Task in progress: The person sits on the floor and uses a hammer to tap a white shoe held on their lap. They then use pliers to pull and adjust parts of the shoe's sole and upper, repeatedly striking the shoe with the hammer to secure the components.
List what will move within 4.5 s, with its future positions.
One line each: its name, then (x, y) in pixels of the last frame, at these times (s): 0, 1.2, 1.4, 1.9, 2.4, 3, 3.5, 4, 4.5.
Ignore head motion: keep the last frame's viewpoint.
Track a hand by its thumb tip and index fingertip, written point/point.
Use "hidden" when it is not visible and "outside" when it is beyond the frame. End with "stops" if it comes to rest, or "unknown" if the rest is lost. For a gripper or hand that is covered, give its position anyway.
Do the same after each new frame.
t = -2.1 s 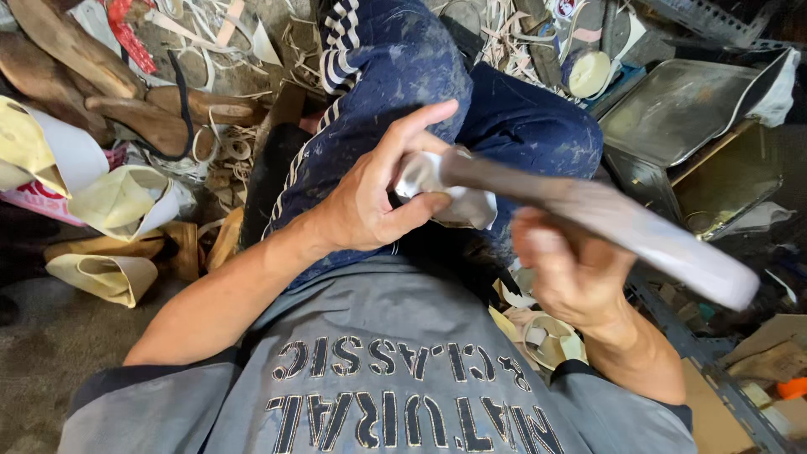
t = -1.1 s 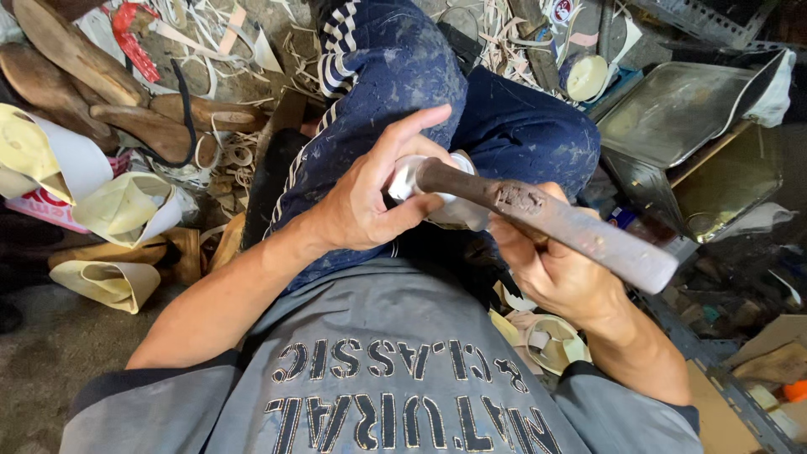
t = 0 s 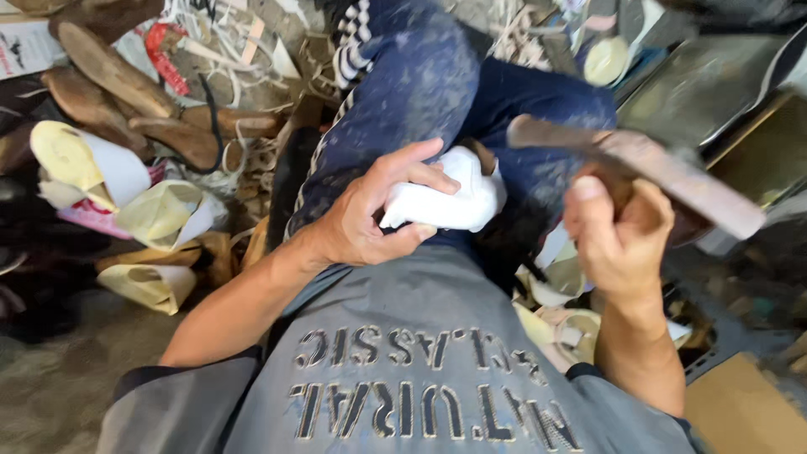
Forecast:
white shoe on wooden last: (446, 194) (433, 226) (432, 219) (444, 190) (437, 166) (447, 165) (439, 168) (439, 159) (400, 249)
cobbler's hammer: (624, 164) (544, 271) (529, 259) (564, 222) (503, 181) (465, 206) (527, 226) (479, 186) (581, 243)
left hand: (429, 226)/(429, 145) (418, 246)/(402, 146) (415, 239)/(400, 144) (414, 171)/(409, 124) (426, 183)/(406, 116) (437, 182)/(409, 109) (426, 178)/(403, 114) (422, 171)/(404, 109) (383, 294)/(388, 187)
right hand: (585, 176)/(572, 211) (507, 269)/(502, 236) (502, 259)/(483, 227) (529, 240)/(527, 227) (530, 224)/(502, 209) (463, 187)/(462, 205) (488, 225)/(496, 216) (479, 184)/(475, 193) (541, 245)/(517, 263)

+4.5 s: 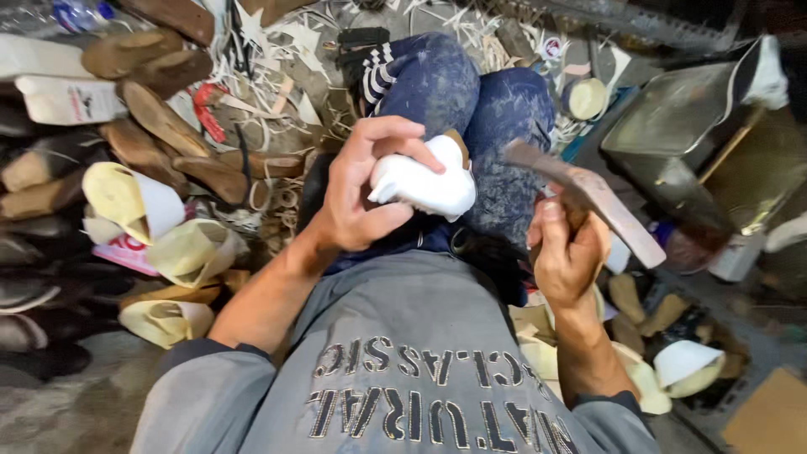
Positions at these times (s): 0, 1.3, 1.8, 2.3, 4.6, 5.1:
white shoe on wooden last: (426, 180) (428, 187) (426, 187) (423, 182) (453, 132) (454, 178)
cobbler's hammer: (583, 193) (558, 247) (538, 222) (487, 237) hidden hidden
left hand: (413, 220)/(415, 129) (329, 174)/(406, 126) (317, 158)/(396, 118) (312, 152)/(393, 116) (419, 90)/(477, 80) (432, 134)/(474, 150)
right hand: (547, 199)/(528, 223) (515, 239)/(518, 233) (517, 229)/(497, 221) (499, 254)/(483, 224) (613, 56)/(623, 19) (495, 252)/(499, 204)

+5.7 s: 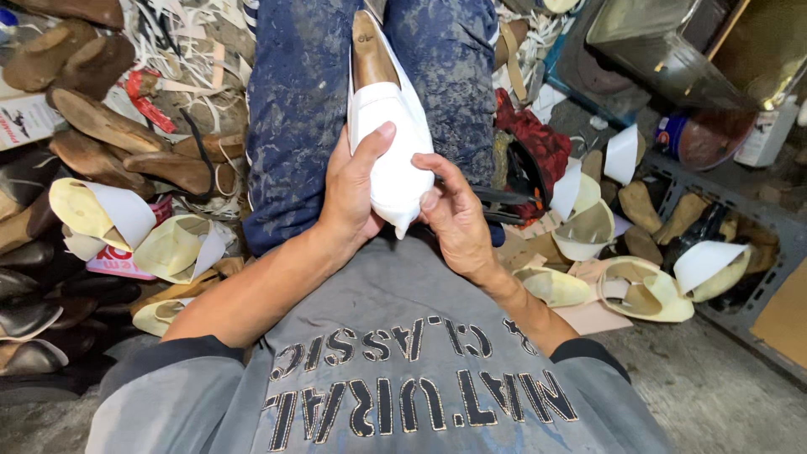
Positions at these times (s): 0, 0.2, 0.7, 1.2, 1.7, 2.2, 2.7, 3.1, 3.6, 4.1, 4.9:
white shoe on wooden last: (391, 129) (392, 128) (389, 129) (374, 109) (383, 70) (392, 75) (404, 69) (421, 74) (420, 91) (289, 52) (244, 59)
dark metal pliers: (499, 206) (499, 206) (499, 206) (470, 195) (519, 198) (493, 156) (462, 144) (457, 132) (495, 143) (438, 194) (376, 117)
left hand: (392, 127)/(384, 115) (394, 126)/(387, 118) (388, 127)/(382, 114) (376, 119)/(356, 69) (346, 165)/(405, 153) (419, 21)/(372, 8) (373, 19)/(372, 22) (395, 43)/(396, 49) (422, 109)/(405, 15) (327, 96)/outside (233, 134)/outside
right hand: (427, 197)/(423, 162) (428, 196)/(424, 168) (436, 197)/(432, 153) (479, 195)/(496, 188) (549, 198)/(476, 179) (476, 172)/(459, 145) (461, 174)/(461, 171) (472, 166)/(431, 146) (515, 189)/(493, 163) (443, 236)/(424, 218) (402, 171)/(370, 154)

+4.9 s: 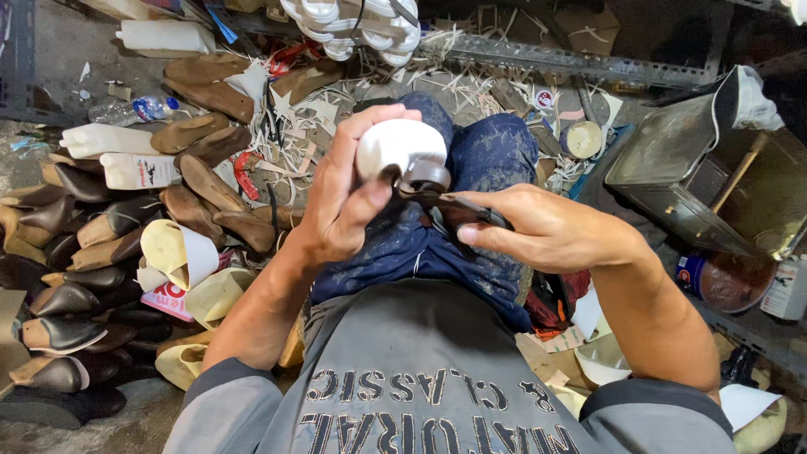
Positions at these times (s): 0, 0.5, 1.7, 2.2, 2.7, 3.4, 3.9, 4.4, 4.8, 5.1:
white shoe on wooden last: (398, 154) (442, 187) (442, 184) (415, 149) (399, 158) (386, 164) (362, 136) (369, 140) (386, 149) (385, 144)
dark metal pliers: (451, 199) (507, 281) (499, 292) (463, 235) (442, 256) (436, 267) (407, 214) (402, 195) (420, 213) (418, 209)
left hand: (387, 188)/(396, 112) (446, 230)/(453, 180) (461, 245)/(443, 175) (421, 188)/(415, 129) (396, 210)/(400, 159) (380, 220)/(394, 173) (326, 143)/(349, 105) (333, 150)/(353, 117) (357, 168)/(376, 129) (352, 161)/(370, 124)
right hand: (464, 236)/(439, 225) (517, 310)/(476, 323) (503, 322)/(470, 310) (459, 263)/(451, 247) (453, 272)/(445, 249) (452, 283)/(432, 247) (414, 241)/(408, 229) (416, 219)/(418, 208) (435, 236)/(422, 210) (463, 223)/(439, 198)

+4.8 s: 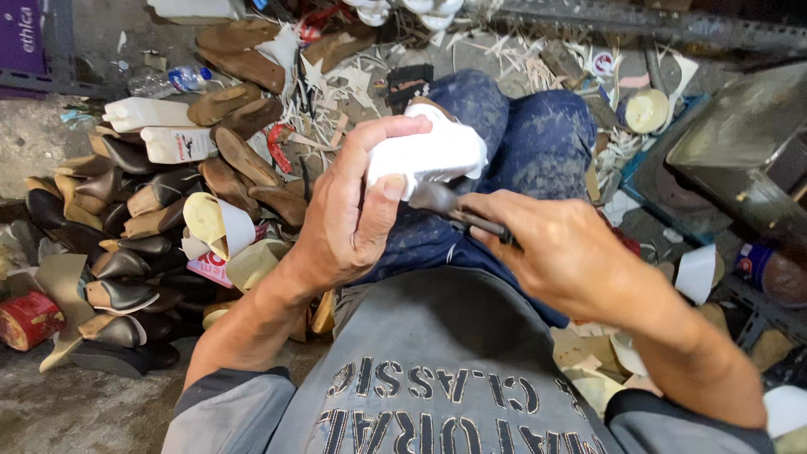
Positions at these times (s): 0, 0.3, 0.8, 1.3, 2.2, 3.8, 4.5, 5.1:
white shoe on wooden last: (426, 151) (425, 144) (462, 185) (434, 159) (433, 137) (466, 167) (479, 165) (472, 171)
cobbler's hammer: hidden hidden hidden hidden hidden outside (592, 169) (631, 166)
dark metal pliers: (459, 211) (457, 202) (495, 253) (448, 211) (449, 198) (512, 259) stops
left hand: (393, 176)/(415, 125) (387, 167)/(408, 118) (456, 234)/(466, 177) (404, 171)/(412, 114) (400, 158)/(411, 107) (476, 182)/(477, 121) (488, 176)/(488, 113) (475, 183)/(477, 113)
right hand: (476, 237)/(462, 208) (506, 219)/(481, 192) (516, 262)/(523, 256) (466, 242)/(455, 210) (473, 225)/(460, 190) outside (555, 182)/(539, 157) (567, 190)/(560, 181)

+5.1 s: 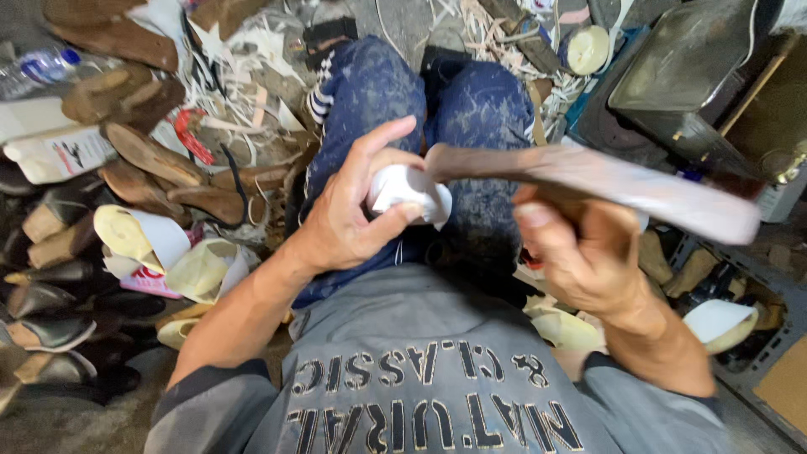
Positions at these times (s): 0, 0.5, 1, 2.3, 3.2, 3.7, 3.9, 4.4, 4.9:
white shoe on wooden last: (409, 195) (409, 186) (386, 186) (392, 182) (404, 175) (390, 181) (393, 225) (430, 260) (433, 252)
cobbler's hammer: (580, 183) (516, 177) (463, 203) (457, 196) (530, 205) (451, 171) (581, 186) (578, 284) (598, 341)
left hand: (414, 209)/(406, 126) (377, 173)/(353, 125) (381, 179)/(343, 134) (386, 173)/(353, 127) (402, 176)/(372, 118) (389, 185)/(366, 118) (404, 247)/(384, 140) (428, 292)/(422, 203) (423, 285)/(419, 201)
right hand: (515, 213)/(506, 199) (488, 225)/(483, 215) (434, 234)/(438, 198) (439, 208)/(454, 210) (500, 237)/(478, 223) (441, 187)/(437, 162) (530, 203)/(523, 211) (544, 297)/(533, 298) (536, 336)/(535, 305)

